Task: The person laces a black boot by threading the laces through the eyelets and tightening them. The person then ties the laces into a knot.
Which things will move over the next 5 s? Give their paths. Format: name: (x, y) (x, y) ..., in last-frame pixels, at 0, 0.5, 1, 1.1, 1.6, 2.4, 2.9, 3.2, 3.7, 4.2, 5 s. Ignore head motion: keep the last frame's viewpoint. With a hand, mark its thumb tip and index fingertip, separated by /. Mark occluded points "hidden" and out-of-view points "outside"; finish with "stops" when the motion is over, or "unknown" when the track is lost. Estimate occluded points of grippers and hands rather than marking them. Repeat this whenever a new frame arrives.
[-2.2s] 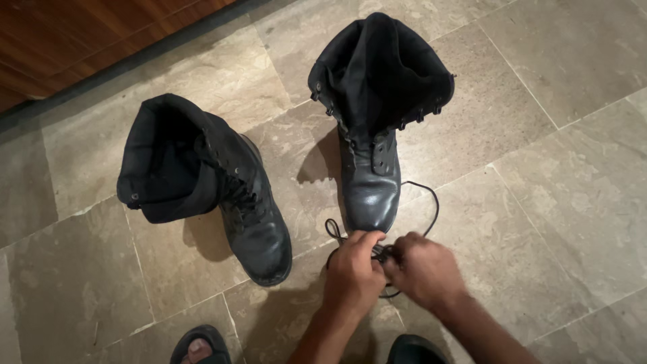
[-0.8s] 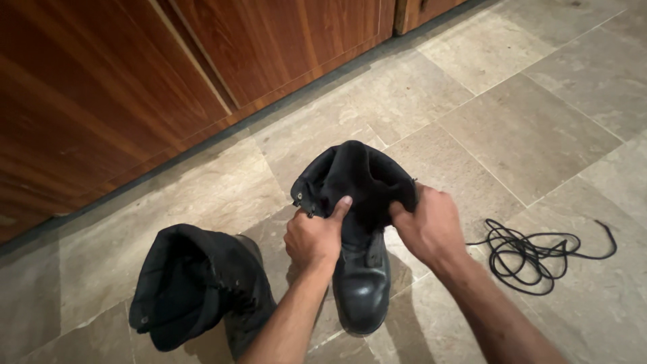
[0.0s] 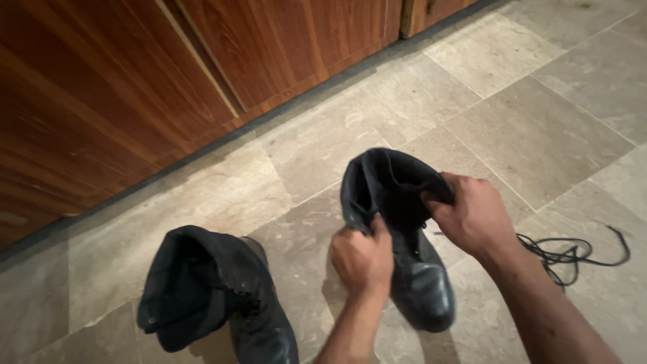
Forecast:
black leather boot: (402, 233) (399, 231) (401, 237) (402, 236) (405, 228) (391, 227) (392, 217) (418, 190) (377, 212) stops
black leather boot: (219, 293) (219, 293) (219, 293) (219, 293) (219, 293) (235, 292) (272, 287) (308, 272) (313, 280) (313, 274) (309, 276)
black bootlace: (250, 300) (250, 300) (250, 300) (250, 300) (250, 300) (250, 300) (250, 300) (250, 300) (250, 300) (273, 282) (230, 308)
left hand: (379, 216)/(369, 234) (374, 205)/(336, 179) (358, 203)/(335, 193) (372, 201)/(342, 186) (250, 300)/(228, 283) (238, 286)/(239, 270) (298, 267)/(297, 261) (325, 246)/(322, 248) (289, 265)/(271, 233) (269, 281)/(258, 260) (166, 305)/(196, 292)
right hand: (430, 201)/(433, 195) (424, 196)/(434, 200) (425, 210)/(436, 207) (426, 212)/(438, 205) (434, 260)/(452, 249) (366, 299)/(403, 263) (385, 297)/(434, 247) (410, 274)/(456, 231) (384, 277)/(399, 245) (346, 262)/(352, 228) (340, 251)/(339, 223)

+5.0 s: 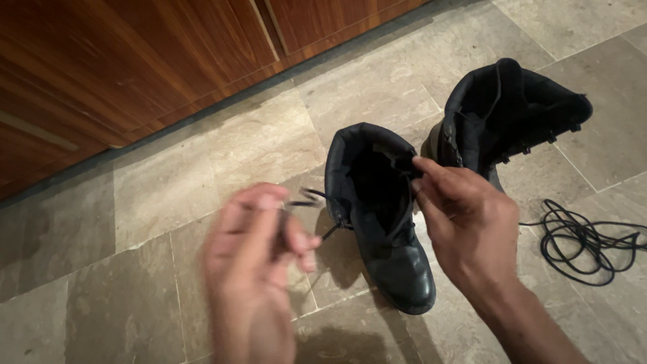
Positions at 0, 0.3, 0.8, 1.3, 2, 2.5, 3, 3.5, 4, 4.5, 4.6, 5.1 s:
black bootlace: (308, 224) (244, 249) (288, 279) (502, 232) (491, 251) (318, 233) (316, 236) (336, 241) (353, 237) (360, 254) (376, 264) (379, 290)
left hand: (264, 204)/(285, 201) outside/(57, 152) (253, 222)/(258, 220) (366, 311)/(349, 285) (355, 229)/(337, 210) (342, 230)/(334, 228) (353, 217)/(359, 228) (383, 259)/(389, 252) (363, 251)/(371, 242) (386, 281)/(404, 302) (384, 298)/(404, 305) (348, 244)/(364, 246)
right hand: (415, 186)/(417, 159) (415, 191)/(413, 163) (444, 234)/(464, 237) (574, 258)/(570, 270) (474, 346)/(494, 353) (398, 243)/(396, 212) (385, 225)/(384, 251) (386, 235)/(381, 235) (395, 283)/(394, 277) (399, 272)/(385, 245) (389, 274)/(382, 256) (408, 341)/(403, 335)

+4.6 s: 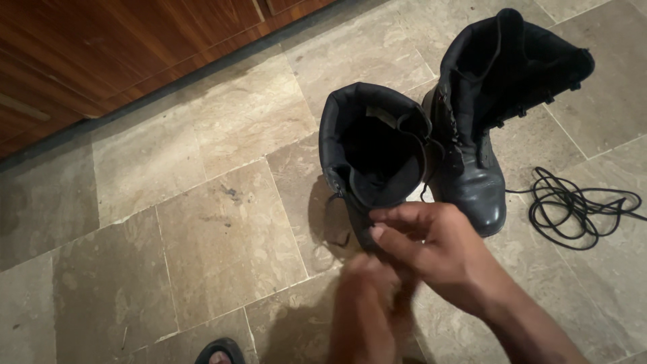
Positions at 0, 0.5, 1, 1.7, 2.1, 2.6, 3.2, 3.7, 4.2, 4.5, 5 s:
black leather boot: (376, 172) (376, 172) (369, 177) (363, 181) (350, 182) (343, 167) (361, 151) (358, 169) stops
black bootlace: (369, 227) (372, 252) (367, 265) (409, 267) (409, 267) (374, 198) (415, 163) (419, 213) (409, 193) (416, 219) (429, 204)
left hand: (377, 261)/(397, 268) (341, 207)/(357, 210) (369, 249)/(376, 246) (352, 205)/(336, 198) (313, 175)/(314, 165) (376, 220)/(373, 190) (405, 178)/(405, 160) (395, 242)/(405, 240) (408, 214)/(410, 223) (413, 288)/(420, 296) (416, 186)/(419, 179)
right hand: (383, 236)/(376, 221) (400, 300)/(394, 296) (365, 225)/(363, 241) (415, 185)/(442, 162) (385, 172)/(393, 172) (396, 165)/(399, 170) (422, 157)/(422, 155) (415, 177)/(423, 196) (423, 240)/(420, 241) (414, 201)/(413, 210) (409, 263)/(421, 280)

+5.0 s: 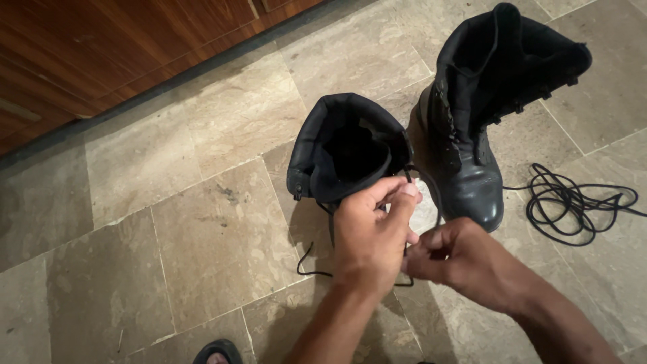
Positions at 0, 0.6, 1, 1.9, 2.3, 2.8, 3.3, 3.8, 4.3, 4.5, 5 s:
black bootlace: (425, 207) (413, 218) (413, 225) (384, 242) (418, 256) (468, 224) (416, 213) (403, 207) (405, 209) (420, 239) (392, 238)
left hand: (411, 189)/(414, 182) (409, 232)/(411, 231) (407, 257)/(410, 256) (346, 196)/(333, 212) (383, 200)/(377, 190) (404, 180)/(393, 161) (415, 239)/(416, 230) (377, 208)/(385, 195) (403, 230)/(402, 230) (414, 304)/(423, 300) (392, 211)/(389, 200)
right hand: (405, 267)/(417, 283) (396, 181)/(407, 197) (410, 170)/(422, 162) (395, 178)/(397, 188) (413, 174)/(411, 187) (515, 174)/(515, 189) (463, 186)/(466, 182) (403, 223)/(403, 226) (423, 221)/(407, 211) (416, 188)/(405, 191) (395, 288)/(390, 283)

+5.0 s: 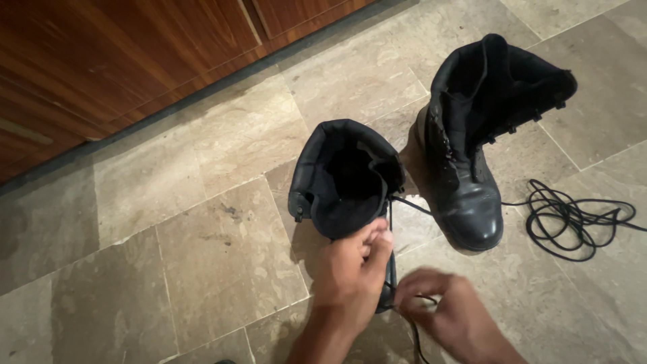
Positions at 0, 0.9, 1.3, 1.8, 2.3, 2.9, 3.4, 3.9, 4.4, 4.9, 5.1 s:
black bootlace: (392, 258) (400, 291) (402, 300) (411, 311) (328, 245) (348, 272) (347, 274) (367, 279) (350, 273) (353, 283) (350, 290)
left hand: (391, 232)/(388, 220) (392, 295)/(392, 299) (377, 241)/(373, 237) (333, 228)/(323, 223) (342, 253)/(345, 244) (326, 234)/(334, 230) (352, 285)/(371, 286) (334, 237)/(343, 235) (376, 312)/(379, 314) (339, 228)/(345, 231) (335, 234)/(337, 232)
right hand: (397, 308)/(392, 303) (392, 210)/(389, 215) (409, 254)/(409, 267) (444, 233)/(446, 217) (341, 252)/(342, 247) (368, 296)/(366, 289) (341, 249)/(348, 263) (383, 316)/(374, 314) (339, 247)/(340, 260) (362, 298)/(364, 296) (357, 299)/(371, 307)

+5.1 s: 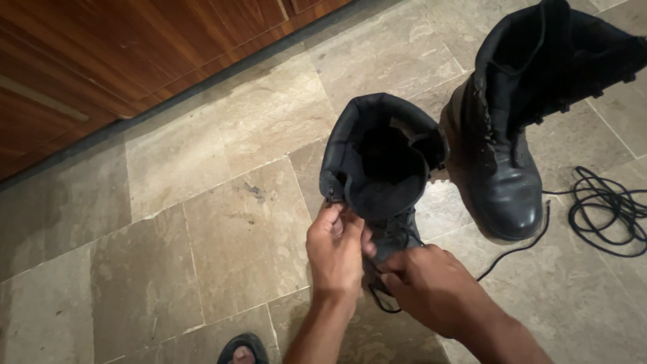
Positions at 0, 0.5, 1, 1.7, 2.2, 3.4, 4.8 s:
black bootlace: (377, 268) (384, 282) (415, 271) (417, 269) (420, 265) (423, 252) (408, 241)
left hand: (362, 212)/(365, 210) (372, 222)/(371, 225) (359, 272)/(340, 265) (376, 198)/(367, 194) (375, 204)/(367, 199) (330, 209)/(312, 204) (384, 202)/(374, 198)
right hand: (383, 278)/(397, 287) (392, 291)/(407, 303) (409, 253)/(413, 248) (413, 175)/(430, 169) (420, 173)/(435, 170) (456, 176)/(468, 166) (405, 212)/(402, 220)

